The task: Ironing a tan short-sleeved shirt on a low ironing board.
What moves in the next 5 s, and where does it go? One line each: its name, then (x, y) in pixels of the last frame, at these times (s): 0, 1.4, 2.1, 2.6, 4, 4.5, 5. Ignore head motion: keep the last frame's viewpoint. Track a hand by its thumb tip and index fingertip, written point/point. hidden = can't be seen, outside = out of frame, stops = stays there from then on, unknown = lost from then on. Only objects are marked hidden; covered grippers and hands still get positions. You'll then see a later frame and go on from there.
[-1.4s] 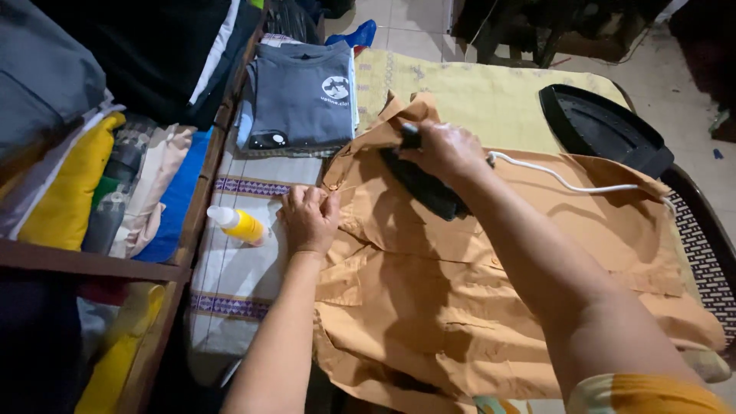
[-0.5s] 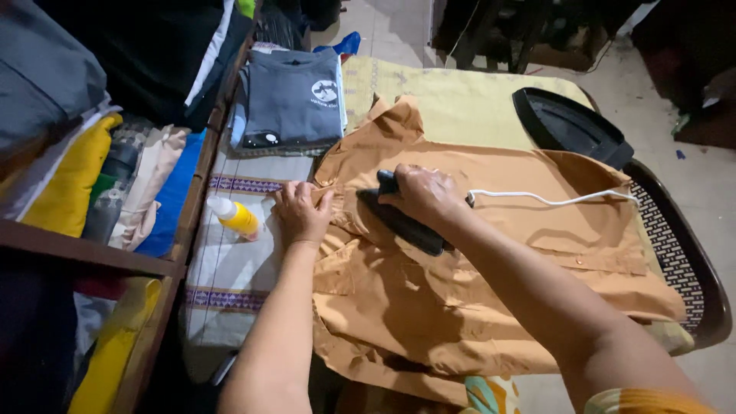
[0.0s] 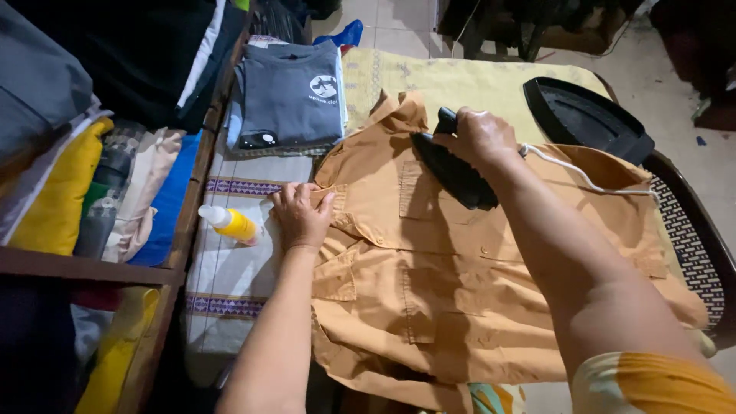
black electric iron: (455, 170) (498, 226) (433, 246) (450, 242) (582, 208) (623, 224) (580, 197)
right hand: (431, 141)/(457, 128) (490, 224)/(517, 203) (411, 244)/(433, 216) (427, 240)/(447, 210) (569, 176)/(601, 172) (607, 188)/(648, 189) (571, 162)/(605, 159)

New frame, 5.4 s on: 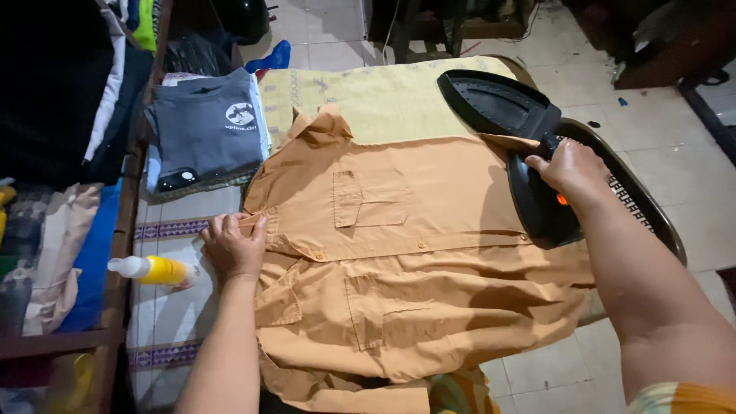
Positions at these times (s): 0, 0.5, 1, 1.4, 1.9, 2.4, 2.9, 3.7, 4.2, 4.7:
black electric iron: (546, 199) (559, 200) (461, 182) (411, 183) (399, 178) (402, 181) (401, 176) (441, 184) (460, 199) (473, 203)
left hand: (263, 221)/(245, 220) (259, 221)/(239, 219) (259, 221)/(239, 219) (258, 221)/(239, 218) (259, 221)/(239, 217) (258, 220)/(238, 217) (257, 219)/(237, 216) (258, 216)/(239, 213) (257, 213)/(236, 210) (258, 214)/(232, 206)
right hand: (525, 164)/(559, 163) (536, 176)/(559, 153) (449, 163)/(473, 151) (387, 168)/(410, 150) (377, 168)/(395, 145) (378, 152)/(399, 141) (379, 147)/(402, 135) (414, 157)/(439, 147) (436, 170)/(446, 158) (449, 173)/(470, 154)

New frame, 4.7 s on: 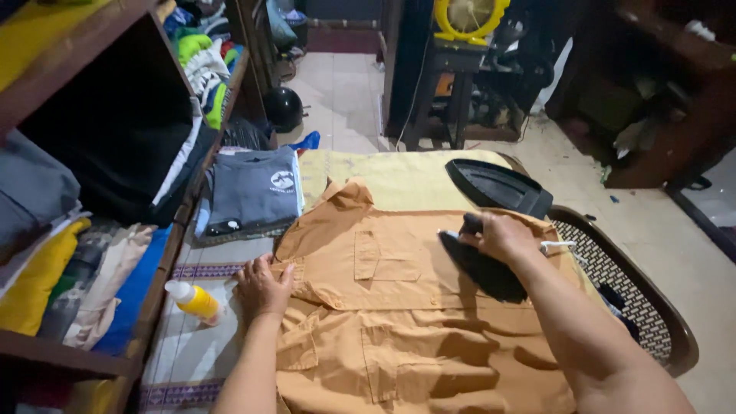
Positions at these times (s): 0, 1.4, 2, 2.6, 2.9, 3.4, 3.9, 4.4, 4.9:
black electric iron: (484, 265) (466, 241) (493, 261) (415, 256) (418, 267) (410, 260) (402, 259) (395, 259) (379, 258)
left hand: (291, 268)/(270, 259) (292, 266)/(274, 257) (292, 266)/(274, 257) (294, 267)/(275, 259) (293, 267)/(275, 259) (294, 266)/(275, 258) (293, 268)/(274, 259) (292, 267)/(272, 258) (275, 268)/(264, 256)
right hand: (462, 237)/(480, 222) (445, 217)/(468, 207) (474, 235)/(484, 216) (396, 241)/(412, 226) (400, 261)/(415, 240) (391, 254)/(405, 235) (384, 250)/(398, 231) (378, 251)/(392, 231) (357, 245)/(374, 225)

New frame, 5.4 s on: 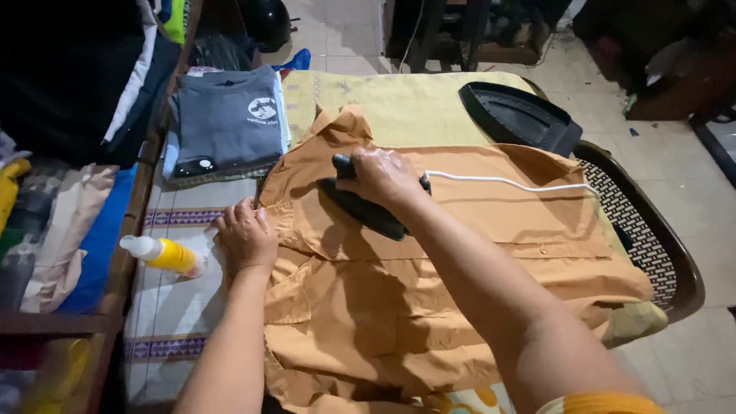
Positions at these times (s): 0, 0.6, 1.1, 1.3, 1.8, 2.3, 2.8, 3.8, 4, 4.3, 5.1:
black electric iron: (366, 206) (507, 201) (561, 213) (565, 198) (507, 240) (504, 246) (518, 241) (511, 200) (524, 192) (502, 189) (550, 204)
tan short-sleeved shirt: (423, 262) (423, 262) (423, 262) (423, 262) (423, 262) (423, 262) (424, 259) (400, 288) stops
left hand: (262, 213)/(252, 201) (266, 213)/(258, 204) (264, 211)/(256, 201) (264, 211)/(256, 201) (265, 210)/(257, 200) (268, 209)/(254, 200) (269, 203)/(256, 212) (297, 236)/(282, 222) (294, 233)/(280, 222) stops
right hand: (342, 186)/(361, 165) (487, 173)/(513, 163) (540, 177)/(564, 170) (542, 181)/(576, 170) (488, 223)/(515, 205) (480, 217)/(504, 203) (499, 216)/(520, 199) (491, 176)/(507, 159) (505, 157)/(535, 151) (483, 167)/(501, 153) (531, 166)/(567, 170)

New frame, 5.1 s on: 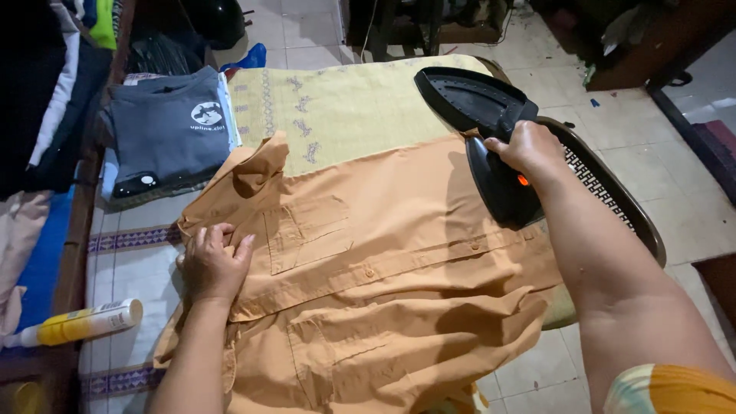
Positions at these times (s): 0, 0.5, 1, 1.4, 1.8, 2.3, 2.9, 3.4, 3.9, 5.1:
black electric iron: (505, 182) (488, 171) (494, 179) (506, 186) (499, 178) (479, 175) (440, 186) (401, 178) (338, 183) (484, 177)
left hand: (250, 238)/(229, 231) (251, 238)/(230, 230) (251, 238)/(229, 231) (251, 237)/(229, 229) (250, 238)/(228, 230) (231, 235)/(194, 223) (166, 211)/(162, 215) (275, 229)/(258, 213) (275, 230)/(252, 214) (277, 231)/(253, 219)
right hand: (483, 146)/(518, 146) (468, 133)/(501, 132) (476, 137)/(507, 139) (491, 143)/(521, 145) (487, 138)/(518, 139) (459, 140)/(492, 138) (420, 164)/(431, 149) (377, 156)/(399, 139) (317, 178)/(332, 154) (462, 143)/(497, 136)

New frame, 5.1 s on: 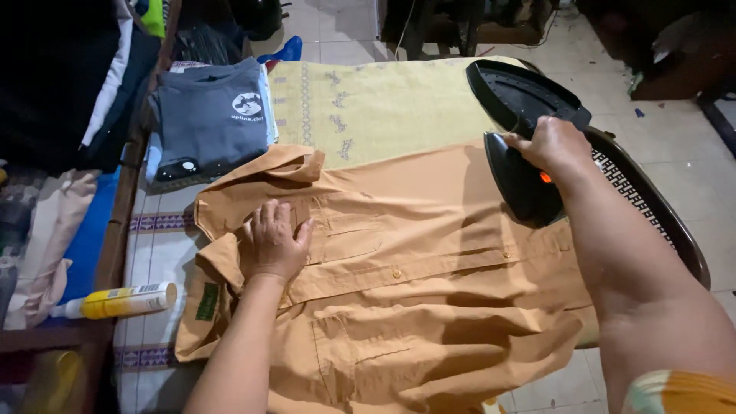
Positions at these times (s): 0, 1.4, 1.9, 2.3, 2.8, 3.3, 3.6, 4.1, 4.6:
black electric iron: (523, 179) (373, 185) (438, 170) (528, 181) (526, 203) (510, 167) (465, 171) (526, 178) (532, 223)
right hand: (503, 143)/(540, 138) (352, 174)/(368, 151) (415, 147)/(437, 130) (511, 144)/(545, 141) (504, 181)/(534, 164) (490, 133)/(521, 124) (449, 149)/(467, 137) (506, 144)/(538, 136) (514, 193)/(534, 180)

